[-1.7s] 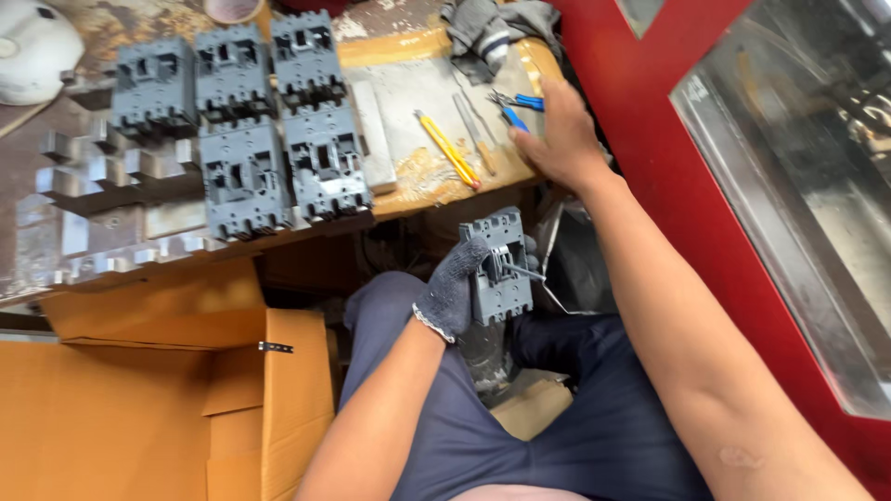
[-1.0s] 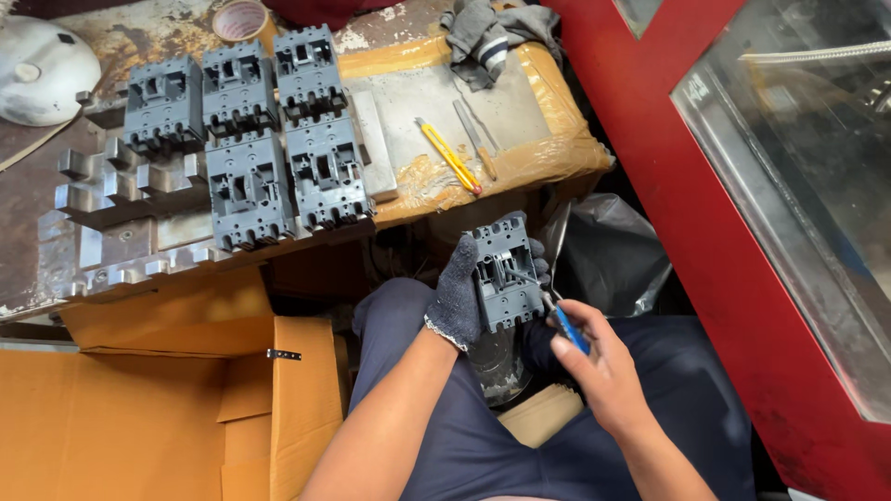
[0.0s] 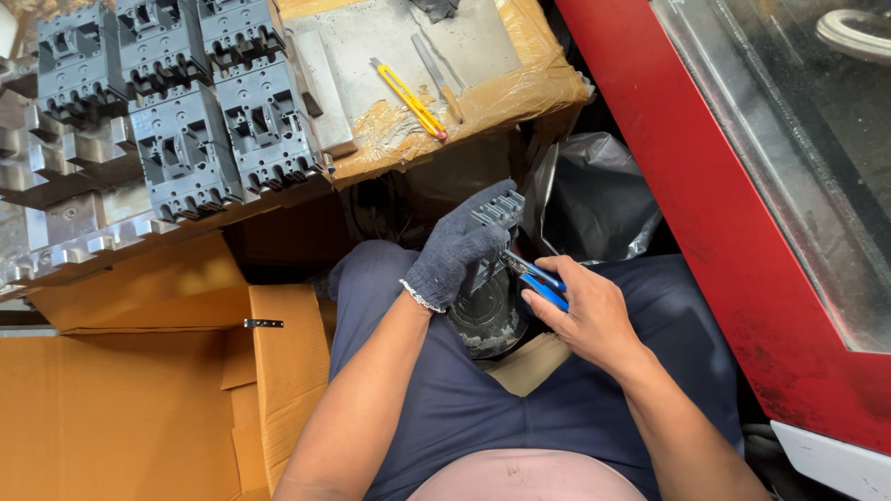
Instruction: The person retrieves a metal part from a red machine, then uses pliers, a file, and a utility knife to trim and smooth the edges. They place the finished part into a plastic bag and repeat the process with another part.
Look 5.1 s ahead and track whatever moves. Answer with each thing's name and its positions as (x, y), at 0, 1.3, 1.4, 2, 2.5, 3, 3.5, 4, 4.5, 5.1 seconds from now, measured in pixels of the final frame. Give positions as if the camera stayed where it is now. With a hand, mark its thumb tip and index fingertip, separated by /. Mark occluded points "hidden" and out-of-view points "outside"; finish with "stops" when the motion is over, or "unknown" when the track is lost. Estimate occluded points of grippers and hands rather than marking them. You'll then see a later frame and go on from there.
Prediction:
gray molded breaker housing: (494, 234) (516, 221) (491, 219) (505, 225) (516, 220) (485, 222) (524, 210) (522, 216) (510, 214) (441, 67)
blue-handled cutting pliers: (539, 280) (567, 247) (554, 257) (544, 285) (548, 284) (581, 239) (486, 60) (497, 55) stops
flat metal file: (437, 78) (437, 78) (437, 78) (437, 78) (437, 78) (437, 78) (437, 78) (442, 68) (512, 59) (500, 162)
left hand: (502, 235)/(507, 190) (517, 238)/(528, 189) (480, 212)/(510, 180) (517, 247)/(516, 197) (523, 238)/(522, 198) (487, 209)/(487, 187) (535, 239)/(508, 194) (534, 243)/(517, 199) (511, 225)/(502, 194) (457, 87)/(456, 55)
right hand: (526, 296)/(540, 265) (569, 252)/(567, 236) (544, 272)/(551, 245) (534, 302)/(541, 264) (546, 294)/(537, 268) (585, 239)/(577, 226) (468, 91)/(481, 64) (465, 103)/(472, 84) (516, 92)/(518, 93) (510, 180)/(500, 198)

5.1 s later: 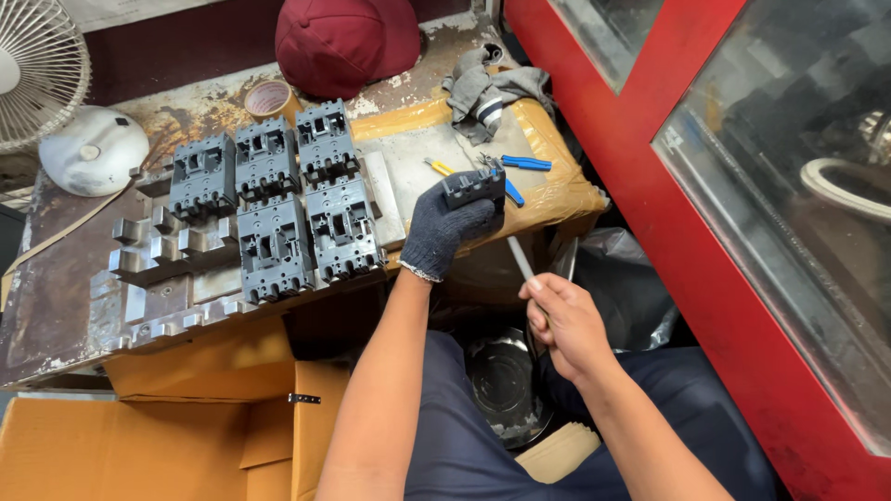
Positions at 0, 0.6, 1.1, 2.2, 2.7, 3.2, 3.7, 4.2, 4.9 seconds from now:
gray molded breaker housing: (476, 193) (477, 192) (480, 196) (588, 316) (497, 205) (502, 197) (500, 193) (508, 225) (514, 315)
flat metal file: (526, 270) (497, 214) (502, 259) hidden (566, 293) (520, 250) (548, 281) (574, 309) (581, 301)
left hand: (490, 209)/(488, 184) (491, 209)/(489, 180) (492, 208)/(489, 177) (590, 348)/(580, 288) (505, 217)/(500, 180) (511, 212)/(504, 174) (513, 208)/(503, 172) (514, 225)/(503, 193) (509, 316)/(501, 290)
right hand: (535, 283)/(527, 299) (487, 231)/(484, 247) (507, 269)/(504, 285) (665, 282)/(655, 287) (575, 309)/(565, 323) (522, 256)/(516, 272) (509, 233)/(505, 248) (578, 323)/(572, 334) (593, 328)/(581, 314)

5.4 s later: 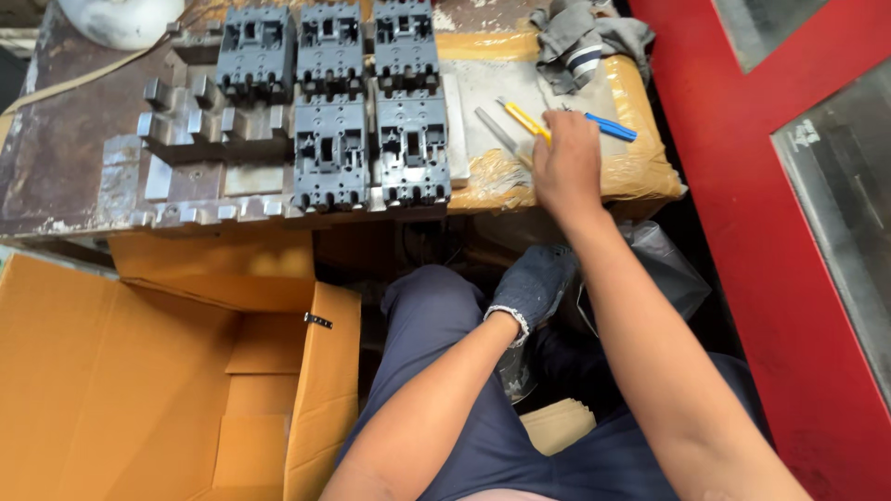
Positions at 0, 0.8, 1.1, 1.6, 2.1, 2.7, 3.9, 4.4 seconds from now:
gray molded breaker housing: (560, 271) (566, 276) (577, 276) (575, 282) (567, 281) (587, 304) (572, 269) (584, 279)
yellow utility knife: (529, 124) (589, 325) (584, 323) (584, 333) (565, 337) (639, 308) (587, 319) (578, 316)
left hand: (567, 264)/(558, 253) (555, 248)/(570, 244) (577, 267)/(584, 253) (574, 277)/(580, 263) (567, 270)/(574, 260) (588, 283)/(604, 268) (559, 256)/(584, 228) (578, 287)/(592, 241)
right hand: (541, 140)/(545, 119) (593, 336)/(588, 328) (581, 336)/(591, 340) (578, 345)/(585, 353) (575, 354)/(571, 360) (604, 315)/(613, 292) (585, 331)/(593, 343) (576, 327)/(587, 343)

